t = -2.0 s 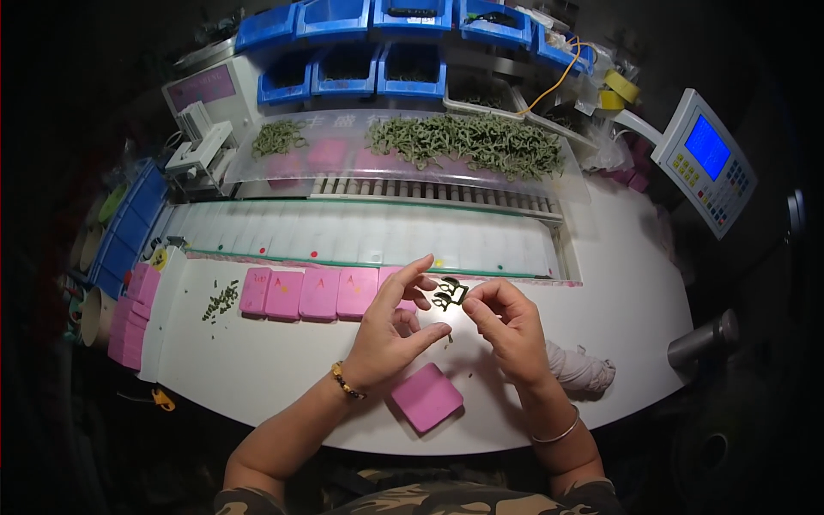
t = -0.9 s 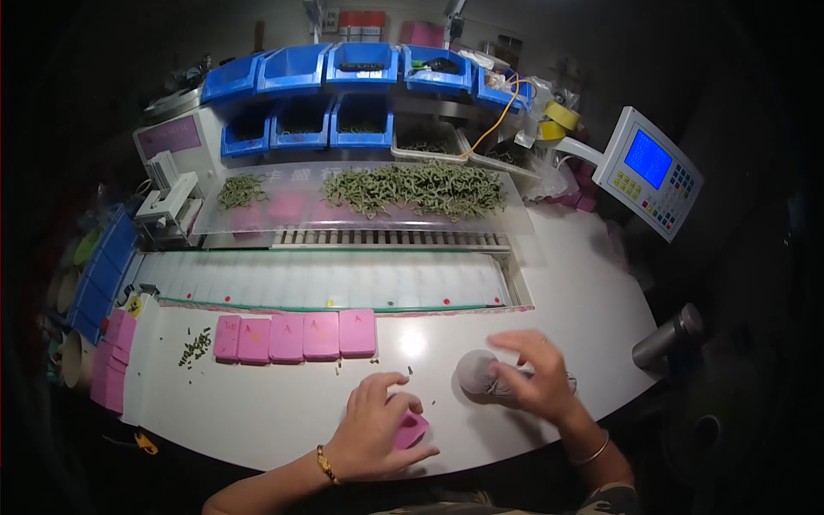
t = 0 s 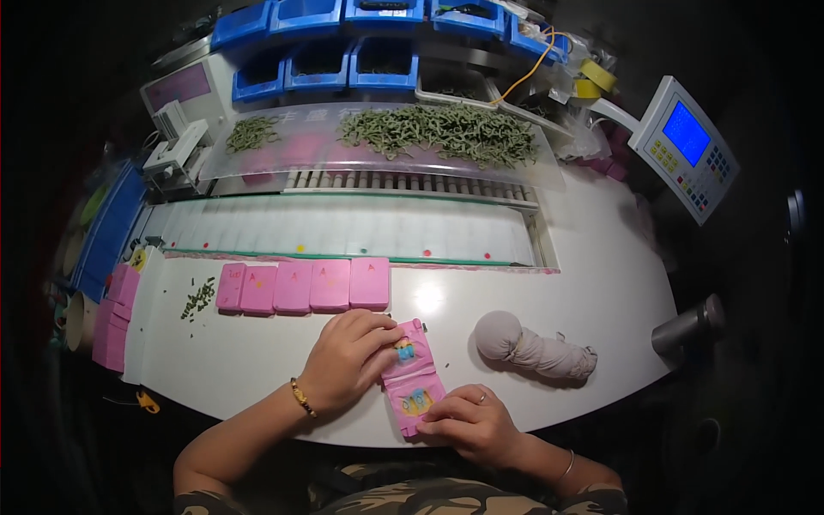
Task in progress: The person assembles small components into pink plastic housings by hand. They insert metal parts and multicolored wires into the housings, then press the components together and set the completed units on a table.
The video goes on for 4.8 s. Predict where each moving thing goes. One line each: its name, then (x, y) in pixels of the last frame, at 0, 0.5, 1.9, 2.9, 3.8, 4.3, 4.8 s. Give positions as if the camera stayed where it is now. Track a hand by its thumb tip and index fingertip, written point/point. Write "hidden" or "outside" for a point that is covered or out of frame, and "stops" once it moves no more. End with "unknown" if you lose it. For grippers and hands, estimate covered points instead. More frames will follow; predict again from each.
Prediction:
pink rubber mold: (412, 379) (413, 376) (404, 369) (405, 368) (395, 372) (359, 331) (260, 217)
gray cloth powder pouch: (533, 349) (533, 349) (469, 401) (529, 353) stops
left hand: (399, 366)/(397, 336) (414, 431)/(408, 332) (415, 425)/(391, 325) (402, 382)/(394, 347) (399, 373)/(387, 355) (374, 328)/(344, 303) (301, 228)/(276, 211)
right hand: (435, 436)/(427, 427) (432, 437)/(425, 426) (465, 421)/(428, 401) (441, 374)/(434, 346) (433, 375)/(435, 345) (420, 316)/(430, 298) (388, 293)/(399, 238)

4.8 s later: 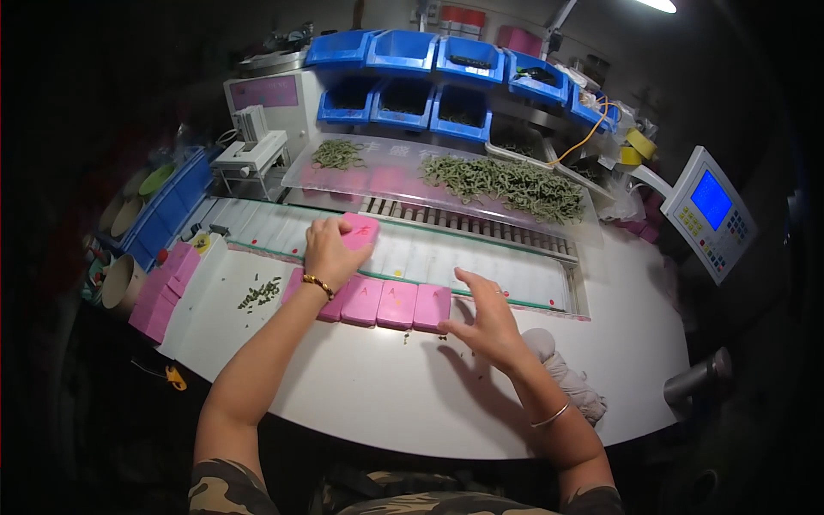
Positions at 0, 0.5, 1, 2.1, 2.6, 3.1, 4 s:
pink rubber mold: (358, 233) (344, 222) stops
pink rubber mold: (433, 308) (447, 304) (480, 319) (426, 319) (434, 336) (441, 331) (453, 345)
small green wax casting: hidden hidden hidden (423, 313) (429, 331) (473, 309) (468, 317)
left hand: (367, 251)/(345, 232) (405, 263)/(397, 245) (485, 354)/(492, 281) (414, 272)/(429, 293) (427, 287)/(430, 283) (426, 279)/(438, 293) (460, 321)/(458, 316)
right hand: (443, 319)/(459, 273) (449, 330)/(454, 298) (464, 352)/(486, 291) (422, 357)/(418, 336) (441, 339)/(443, 325) (483, 310)/(496, 291) (478, 322)/(483, 320)

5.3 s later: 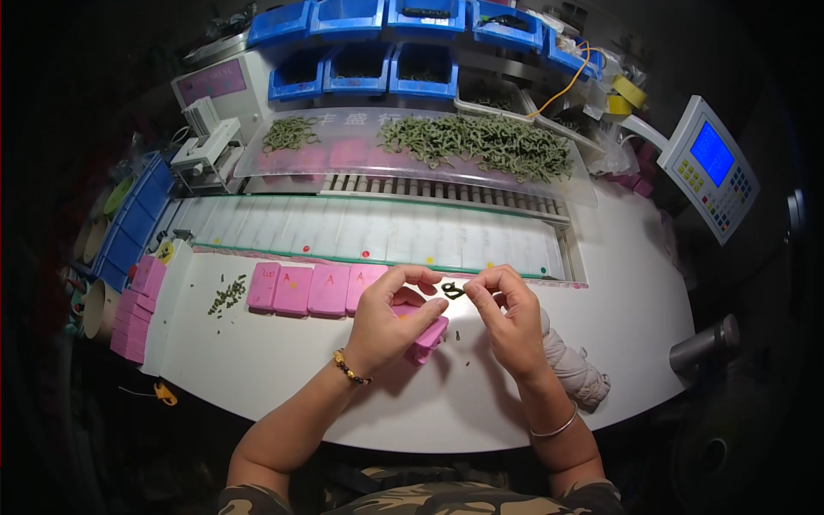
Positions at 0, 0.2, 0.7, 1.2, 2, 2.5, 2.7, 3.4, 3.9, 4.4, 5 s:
pink rubber mold: (427, 335) (428, 335) (428, 338) (430, 335) (456, 314) (422, 319) (433, 325) (439, 333) (415, 309) (453, 326) (421, 282)
gray cloth powder pouch: (569, 364) (569, 364) (569, 364) (569, 364) (569, 364) (569, 364) (556, 356) (534, 366) (560, 345) (567, 352) (567, 352)
small green wax casting: (452, 291) (455, 290) (456, 260) (459, 139) hidden hidden hidden hidden hidden hidden hidden
left hand: (440, 305)/(434, 277) (439, 306)/(432, 280) (439, 305)/(432, 287) (441, 298)/(436, 283) (444, 280)/(456, 287) (399, 265)/(427, 290) (415, 275)/(440, 296) (412, 290)/(426, 293) (382, 268)/(420, 279) (438, 314)/(445, 299) (422, 303)/(409, 267)
right hand: (470, 287)/(472, 291) (471, 287)/(469, 289) (469, 250)/(472, 248) (469, 141)/(463, 137) (474, 332)/(466, 322) (508, 356)/(497, 325) (537, 363)/(531, 315) (509, 375)/(478, 341) (547, 351)/(532, 311) (464, 335)/(465, 310) (442, 291)/(444, 260)

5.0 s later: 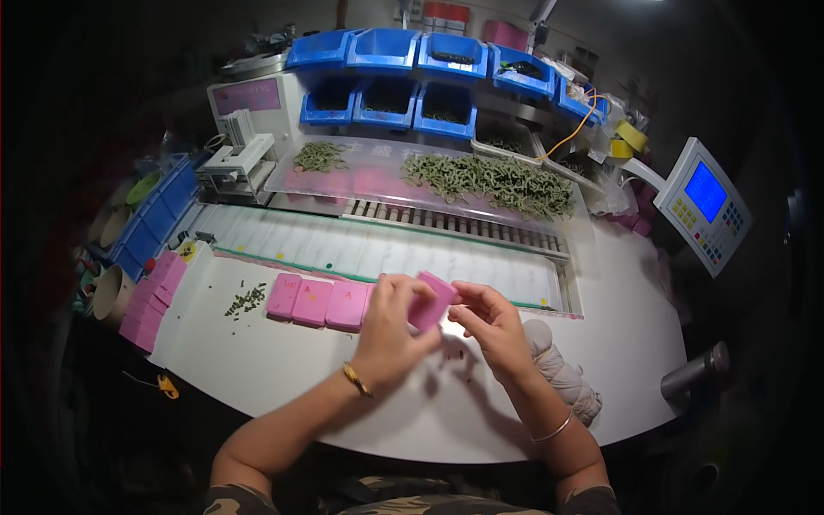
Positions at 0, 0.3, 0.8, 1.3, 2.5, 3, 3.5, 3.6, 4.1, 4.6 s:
pink rubber mold: (431, 301) (331, 240) (306, 229) (362, 294) stops
pink rubber mold: (379, 306) (379, 306) (405, 314) (494, 332) (457, 375) (458, 375) (461, 374) (462, 372) (473, 398) (471, 367)
left hand: (430, 321)/(420, 288) (337, 252)/(326, 235) (310, 244)/(302, 228) (354, 311)/(352, 290) (458, 371)/(456, 346) (446, 384)/(443, 338) (454, 394)/(444, 364) (456, 398)/(445, 365) (464, 428)/(492, 351) (473, 395)/(466, 350)
right hand: (449, 311)/(452, 284) (402, 331)/(420, 272) (397, 336)/(402, 285) (479, 359)/(491, 297) (693, 260)/(694, 248) (648, 260)/(655, 248) (457, 399)/(493, 353) (441, 399)/(488, 351) (458, 424)/(480, 366) (492, 372)/(491, 333)

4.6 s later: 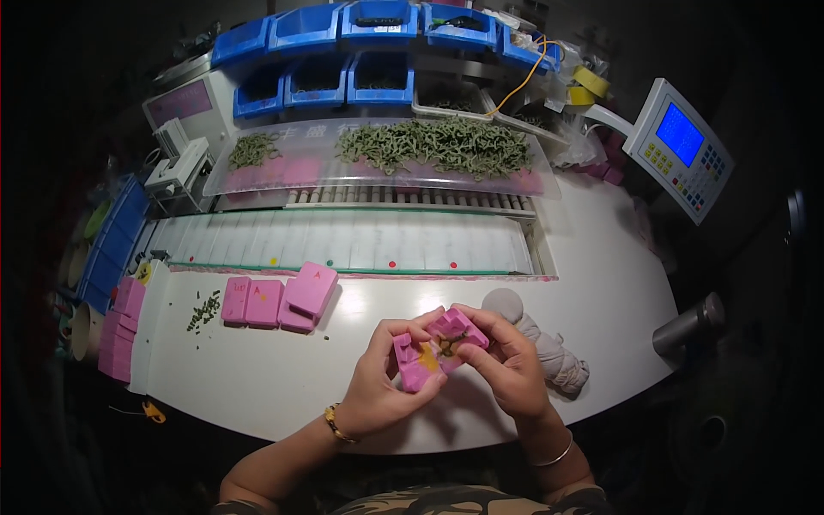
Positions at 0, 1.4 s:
pink rubber mold: (438, 350) (409, 346)
small green wax casting: (448, 344) (409, 349)
left hand: (442, 382)/(427, 335) (390, 287)/(401, 314)
right hand: (458, 356)/(453, 312) (425, 363)/(425, 354)

